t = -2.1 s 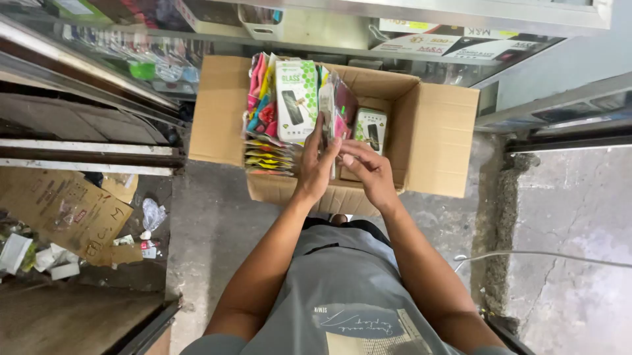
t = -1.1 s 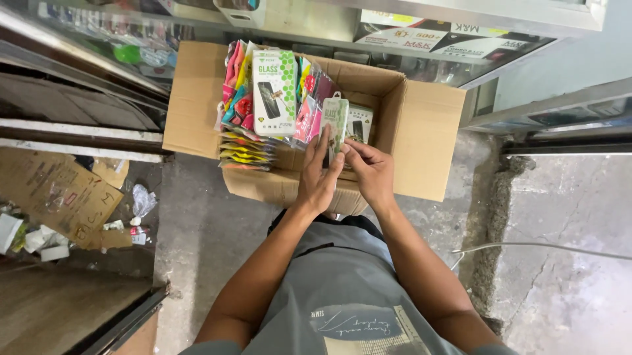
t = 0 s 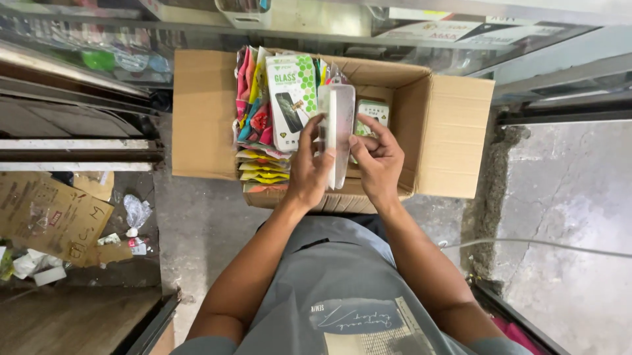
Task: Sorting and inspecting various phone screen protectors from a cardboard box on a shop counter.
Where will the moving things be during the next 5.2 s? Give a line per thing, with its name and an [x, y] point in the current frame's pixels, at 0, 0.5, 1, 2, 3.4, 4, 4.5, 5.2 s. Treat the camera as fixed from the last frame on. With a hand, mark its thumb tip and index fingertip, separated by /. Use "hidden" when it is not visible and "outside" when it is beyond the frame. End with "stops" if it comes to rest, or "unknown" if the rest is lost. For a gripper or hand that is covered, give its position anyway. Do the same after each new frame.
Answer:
clear plastic screen protector case with green GLASS card: [337, 136] [306, 134] [323, 132] [302, 120] [314, 145] [318, 143] [311, 127] [296, 114]
white protective sleeve: [344, 133] [329, 131] [333, 132] [361, 132] [342, 143] [348, 145] [361, 129] [371, 113]
green and pink wipe packets: hidden [307, 131] [318, 133] [350, 127] [330, 143] [337, 145] [348, 125] hidden
left hand: [334, 149]/[319, 116] [289, 145]/[296, 118] [318, 154]/[303, 119] [316, 139]/[286, 102] [317, 146]/[316, 115] [318, 157]/[326, 126] [310, 143]/[310, 112] [312, 141]/[284, 95]
right hand: [355, 140]/[363, 117] [353, 137]/[355, 126] [341, 142]/[341, 138] [359, 132]/[355, 130] [342, 145]/[337, 140] [349, 145]/[343, 139] [356, 127]/[355, 123] [383, 111]/[372, 110]

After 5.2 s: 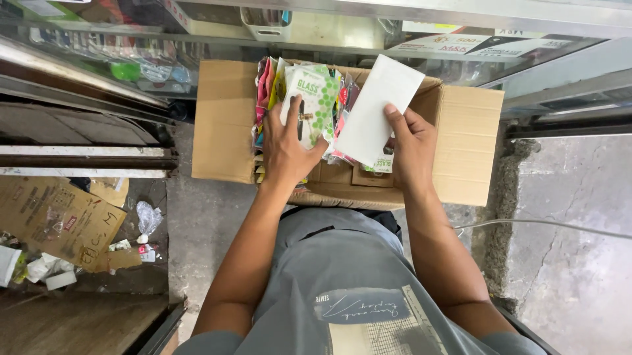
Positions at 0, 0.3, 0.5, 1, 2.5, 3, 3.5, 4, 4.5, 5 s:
white protective sleeve: [379, 110] [361, 124] [340, 140] [300, 136] [341, 183] [354, 177] [350, 172] [336, 171] [324, 155] [323, 142]
clear glass screen protector with white tab: hidden hidden hidden hidden hidden [373, 130] [362, 118] [432, 91] [425, 113] [444, 123]
left hand: [322, 139]/[296, 94] [327, 147]/[305, 105] [322, 133]/[313, 108] [281, 109]/[293, 104] [348, 174]/[345, 172] [352, 181]/[348, 180] [349, 187]/[348, 173] [331, 184]/[331, 180] [323, 171]/[316, 138] [317, 146]/[311, 137]
right hand: [392, 107]/[380, 108] [375, 119]/[362, 122] [353, 135]/[345, 142] [317, 187]/[326, 131] [363, 140]/[358, 140] [381, 115]/[375, 117] [384, 126]/[378, 127] [470, 99]/[459, 93] [460, 108]/[445, 102] [453, 132]/[443, 129]

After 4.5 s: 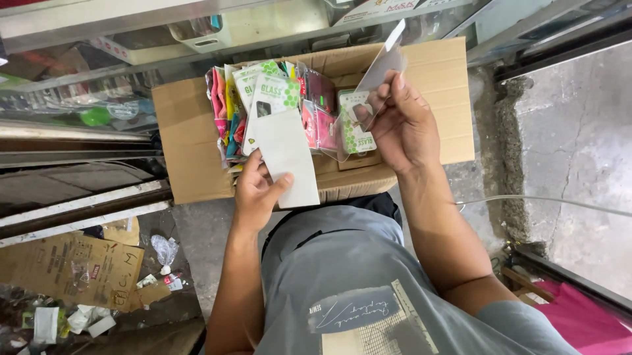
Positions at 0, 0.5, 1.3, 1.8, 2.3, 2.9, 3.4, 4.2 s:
white protective sleeve: [287, 159] [285, 145] [306, 155] [313, 165] stops
clear glass screen protector with white tab: [371, 94] [388, 101] [411, 127] [394, 105] [371, 104] [371, 90] [368, 83] [363, 87]
left hand: [289, 175]/[276, 144] [279, 152]/[271, 143] [293, 158]/[291, 148] [308, 166]/[304, 160] [308, 168]/[304, 161] stops
right hand: [404, 80]/[389, 77] [399, 107]/[388, 108] [419, 107]/[420, 105] [440, 91]/[429, 91] [415, 86]/[406, 82] [422, 78]/[410, 70] [419, 76]/[410, 68] [407, 82]/[399, 75]

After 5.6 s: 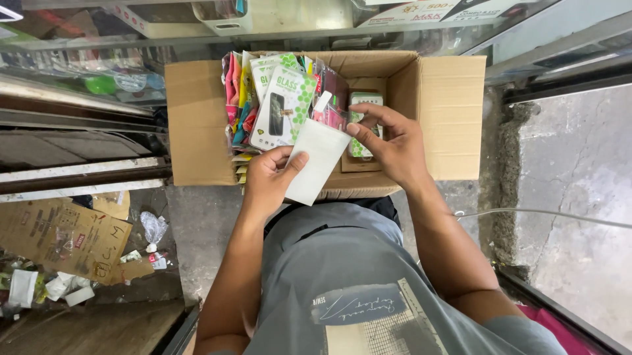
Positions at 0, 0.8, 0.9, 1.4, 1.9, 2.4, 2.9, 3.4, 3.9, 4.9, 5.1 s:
clear plastic screen protector case with green GLASS card: [284, 110] [284, 110] [284, 110] [284, 110] [282, 103] [297, 131] [307, 123] [321, 124] [302, 121] [325, 156] [326, 155]
white protective sleeve: [315, 162] [311, 169] [310, 170] [319, 147] [361, 118] [359, 119] [343, 122] [326, 124] hidden hidden hidden
left hand: [304, 156]/[309, 153] [302, 156]/[308, 155] [303, 157]/[308, 155] [307, 138]/[309, 134] [294, 135]/[264, 92] [286, 151]/[306, 126] [304, 154]/[290, 116] [319, 158]/[299, 119] [319, 150]/[281, 121] [314, 154]/[312, 145] [310, 154]/[307, 146]
right hand: [350, 131]/[351, 110] [337, 152]/[337, 145] [336, 156]/[335, 147] [328, 158]/[326, 155] [369, 126]/[365, 127] [370, 128]/[364, 122] [348, 125]/[360, 92] [330, 132]/[343, 100] [330, 156]/[332, 126] [347, 148]/[344, 139] [346, 151]/[343, 141]

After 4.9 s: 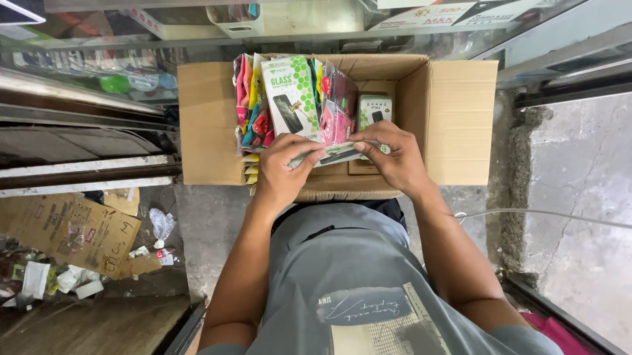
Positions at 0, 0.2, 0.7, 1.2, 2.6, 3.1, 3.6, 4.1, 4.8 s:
clear plastic screen protector case with green GLASS card: [334, 155] [334, 154] [329, 152] [312, 166] outside outside outside stops
clear plastic screen protector case with green GLASS card: [291, 98] [291, 98] [291, 98] [291, 98] [296, 101] [283, 101] [282, 105] [288, 107] [286, 133]
left hand: [322, 153]/[321, 144] [319, 152]/[316, 144] [298, 151]/[297, 141] [273, 143]/[274, 140] [269, 122]/[273, 111] [277, 129]/[278, 117] [280, 131]/[268, 130] [286, 136]/[278, 132] [306, 137]/[287, 109]
right hand: [355, 148]/[353, 138] [354, 151]/[352, 140] [372, 140]/[370, 132] [365, 155]/[363, 151] outside outside [399, 61]/[386, 63] [315, 129]/[312, 118] [317, 144]/[312, 128]

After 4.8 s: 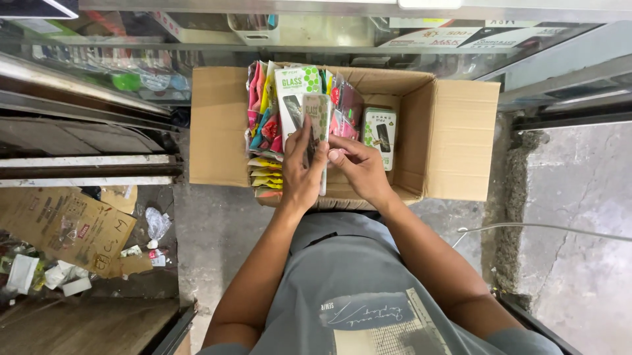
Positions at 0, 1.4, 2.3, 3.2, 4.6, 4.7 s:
clear plastic screen protector case with green GLASS card: [316, 140] [310, 137] [319, 138] [293, 101] [299, 120] [299, 120]
white protective sleeve: hidden [331, 134] [337, 135] [331, 140] [326, 187] [326, 188]
left hand: [324, 146]/[307, 118] [281, 151]/[296, 132] [323, 155]/[305, 121] [304, 123]/[301, 102] [343, 177]/[346, 177] [344, 178]/[345, 177]
right hand: [333, 153]/[329, 138] [353, 136]/[354, 129] [344, 140]/[348, 137] [353, 140]/[348, 144] [342, 147]/[340, 146] [343, 147]/[342, 151]

